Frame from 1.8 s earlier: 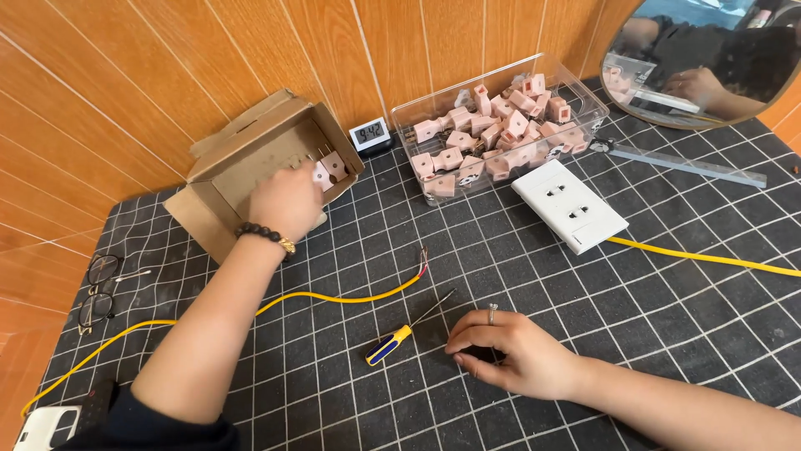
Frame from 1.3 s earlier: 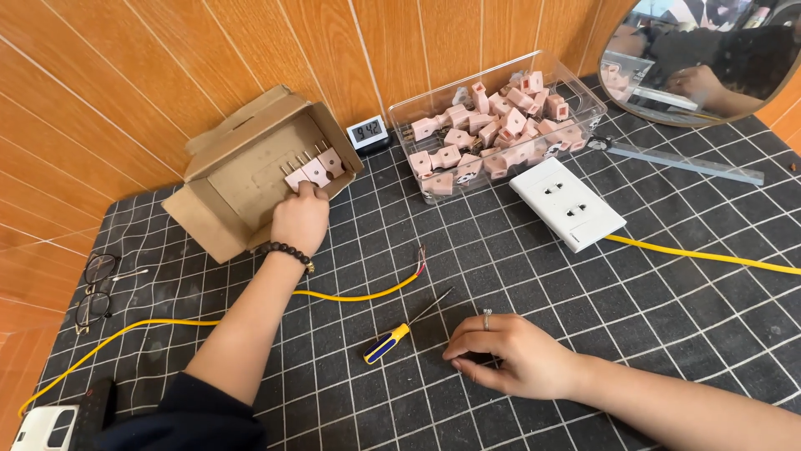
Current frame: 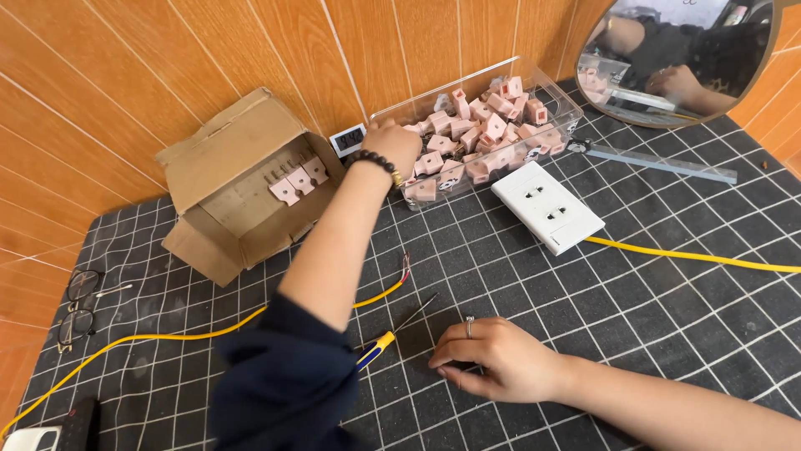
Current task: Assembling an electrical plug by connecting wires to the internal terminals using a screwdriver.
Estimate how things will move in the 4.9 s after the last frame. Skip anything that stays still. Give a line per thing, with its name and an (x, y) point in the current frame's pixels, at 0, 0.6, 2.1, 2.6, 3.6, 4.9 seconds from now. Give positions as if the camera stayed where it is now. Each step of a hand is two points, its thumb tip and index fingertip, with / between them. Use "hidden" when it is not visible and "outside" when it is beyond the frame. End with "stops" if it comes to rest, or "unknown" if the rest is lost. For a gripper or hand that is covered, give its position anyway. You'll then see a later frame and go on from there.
yellow and blue screwdriver: (386, 341) (386, 341) (392, 333) (396, 334) (379, 321) (392, 334)
pink plug body: hidden (429, 144) (463, 284) stops
left hand: (406, 158)/(406, 169) (426, 155)/(426, 110) (385, 340)/(390, 322) (391, 344)/(392, 323) (380, 334)/(383, 301) (384, 347)/(386, 325)
right hand: (439, 373)/(431, 368) (455, 309)/(436, 297) (478, 280)/(445, 268) (468, 297)/(448, 265) (462, 301)/(452, 260) (473, 281)/(444, 268)

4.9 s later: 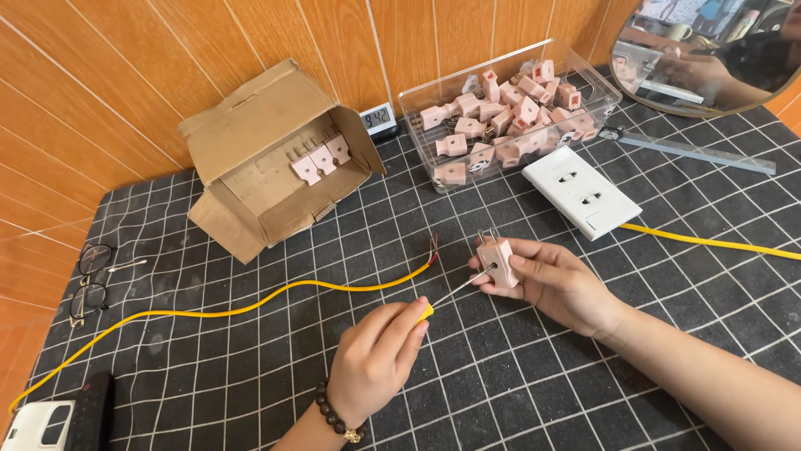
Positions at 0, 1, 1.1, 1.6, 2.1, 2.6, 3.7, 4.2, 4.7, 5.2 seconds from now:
yellow and blue screwdriver: (427, 312) (409, 302) (414, 313) (415, 306) (415, 303) (414, 312) (414, 308) (426, 311) (421, 309) (416, 309)
left hand: (422, 324)/(424, 301) (387, 296)/(413, 296) (392, 301)/(419, 311) (416, 313)/(419, 293) (414, 309)/(424, 291) (399, 302)/(415, 299) (415, 317)/(417, 299) (421, 321)/(426, 307) (409, 318)/(420, 298) (401, 305)/(417, 299)
right hand: (512, 261)/(478, 249) (503, 290)/(486, 251) (503, 288)/(486, 253) (498, 283)/(485, 251) (497, 281)/(487, 253) (493, 289)/(482, 263) (509, 268)/(481, 241) (509, 273)/(479, 244) (504, 285)/(486, 244) (499, 290)/(485, 253)

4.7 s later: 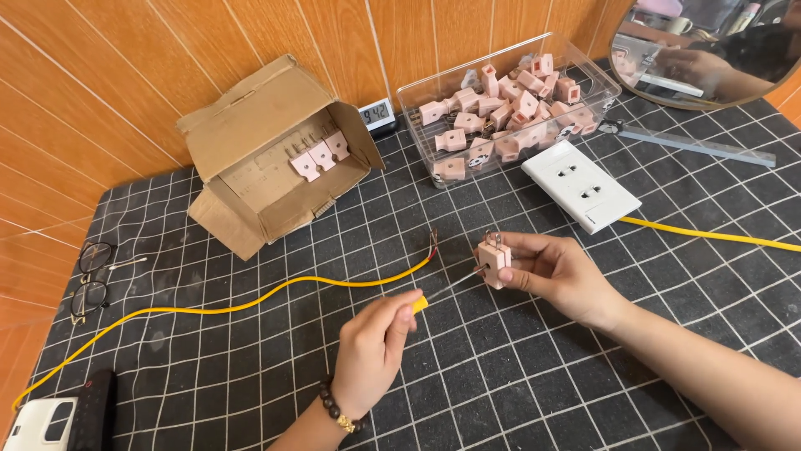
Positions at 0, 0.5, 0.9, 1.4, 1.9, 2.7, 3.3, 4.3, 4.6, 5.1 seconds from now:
pink plug body: (494, 263) (493, 269) (492, 272) (495, 273) (492, 276) (493, 280) (496, 268) (504, 258) (517, 245) (515, 242)
left hand: (408, 313)/(418, 294) (399, 301)/(416, 294) (404, 298)/(416, 295) (413, 305)/(419, 285) (398, 295)/(415, 291) (398, 295)/(416, 300) (415, 303)/(416, 290) (413, 310)/(412, 296) (414, 312)/(413, 298) (418, 317)/(417, 303)
right hand: (502, 280)/(484, 239) (498, 285)/(483, 248) (495, 286)/(484, 251) (496, 284)/(487, 252) (493, 292)/(484, 258) (492, 297)/(484, 264) (492, 287)/(497, 258) (526, 258)/(512, 239) (538, 250)/(522, 235) (513, 245)/(509, 225)

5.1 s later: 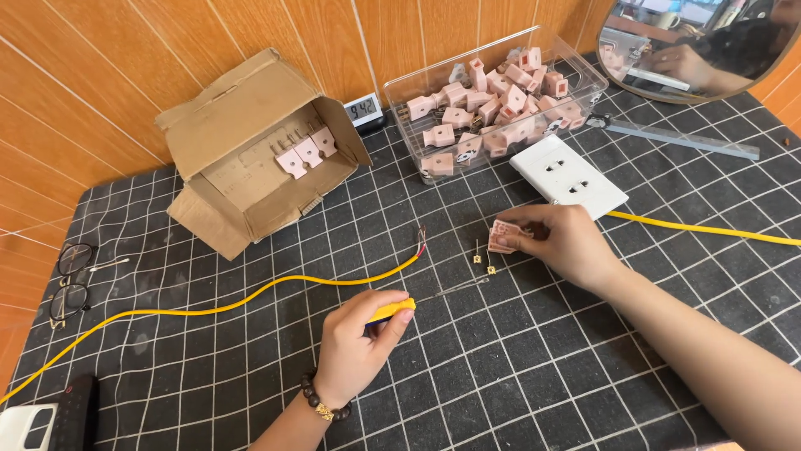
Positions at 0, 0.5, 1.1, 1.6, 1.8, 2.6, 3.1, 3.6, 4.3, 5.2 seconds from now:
left hand: (408, 313)/(407, 300) (408, 313)/(407, 299) (410, 315)/(408, 302) (409, 314)/(408, 302) (408, 314)/(407, 301) (406, 312)/(409, 296) (404, 316)/(421, 306) (403, 308)/(410, 290) (398, 307)/(408, 294) (395, 301)/(410, 299)
right hand: (504, 240)/(500, 220) (503, 254)/(499, 225) (503, 238)/(512, 198) (503, 277)/(498, 273) (493, 278)/(495, 257) (497, 269)/(484, 262) (493, 273)/(485, 269) stops

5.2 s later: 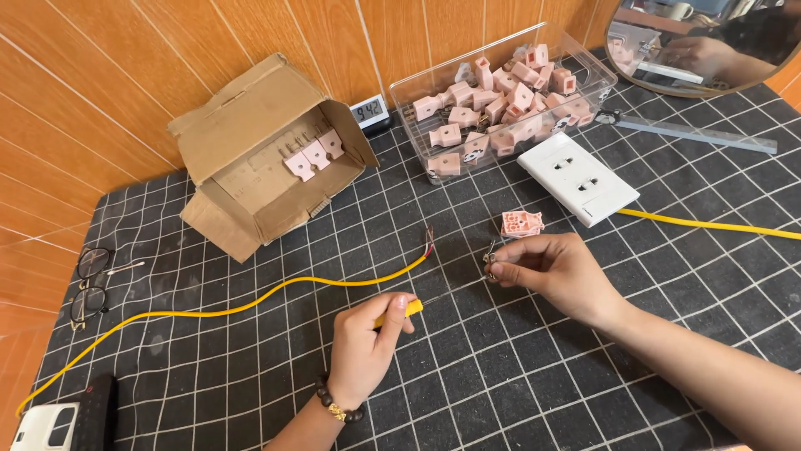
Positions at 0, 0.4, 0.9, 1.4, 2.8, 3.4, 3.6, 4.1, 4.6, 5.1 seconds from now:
metal plug pin: (491, 269) (498, 284) (506, 290) (506, 290) (506, 290) hidden hidden hidden hidden hidden
metal plug pin: (488, 256) (488, 256) (488, 256) hidden (502, 253) (499, 258) (499, 260) (499, 262) (493, 271) (491, 269)
left hand: (402, 302)/(417, 300) (390, 297)/(405, 295) (393, 300)/(407, 298) (394, 300)/(409, 297) (415, 313)/(417, 294) (410, 313)/(419, 293) (413, 315)/(420, 294) (410, 314)/(419, 294) (399, 310)/(413, 298) (398, 307)/(415, 300)
right hand: (496, 272)/(491, 266) (502, 289)/(493, 277) (507, 266)/(485, 244) (492, 271)/(521, 269) (506, 263)/(494, 255) (503, 267)/(488, 263) (501, 269)/(489, 267) (502, 270)/(488, 270) (497, 280)/(486, 274) (496, 277)/(485, 273)

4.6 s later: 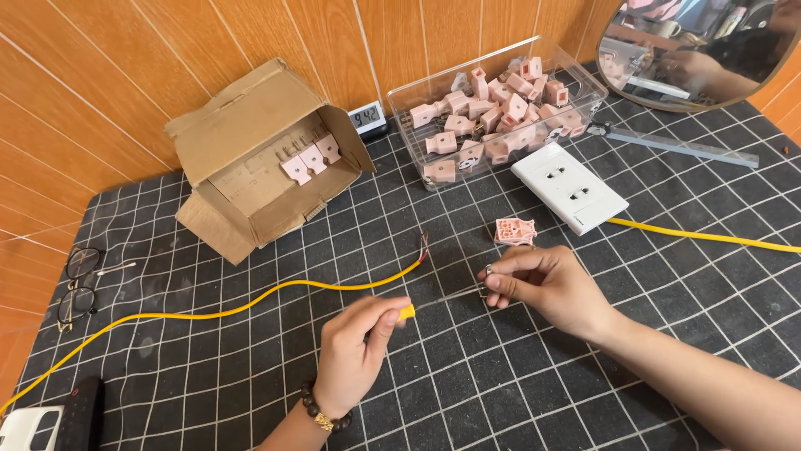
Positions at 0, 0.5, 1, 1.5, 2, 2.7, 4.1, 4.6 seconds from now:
yellow cable with stripped end: (284, 283) (284, 283) (284, 283) (284, 283) (284, 283) (284, 283) (283, 313) (292, 328)
left hand: (394, 315)/(408, 303) (393, 311)/(409, 305) (404, 317)/(413, 306) (409, 315)/(420, 301) (407, 312)/(414, 300) (411, 305)/(406, 283) (392, 309)/(401, 281) (413, 322)/(425, 301)

